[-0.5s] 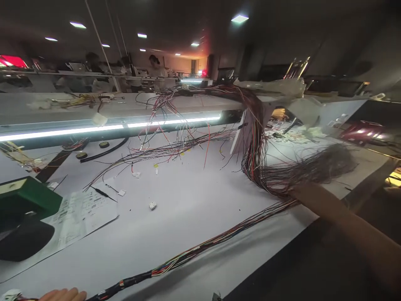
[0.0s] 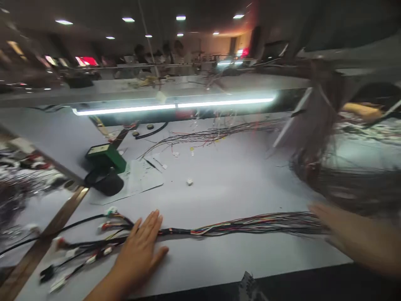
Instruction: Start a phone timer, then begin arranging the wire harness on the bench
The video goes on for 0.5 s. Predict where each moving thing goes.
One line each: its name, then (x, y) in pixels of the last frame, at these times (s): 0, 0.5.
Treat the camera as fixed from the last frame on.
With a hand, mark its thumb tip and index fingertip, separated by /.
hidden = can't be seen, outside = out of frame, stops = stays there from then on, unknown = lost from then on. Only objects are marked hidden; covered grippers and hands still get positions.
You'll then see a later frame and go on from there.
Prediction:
black-taped wire harness with connectors: (172, 232) (146, 246)
left hand: (164, 246)/(165, 219) outside/(113, 274)
right hand: (318, 226)/(304, 207) (152, 246)/(146, 236)

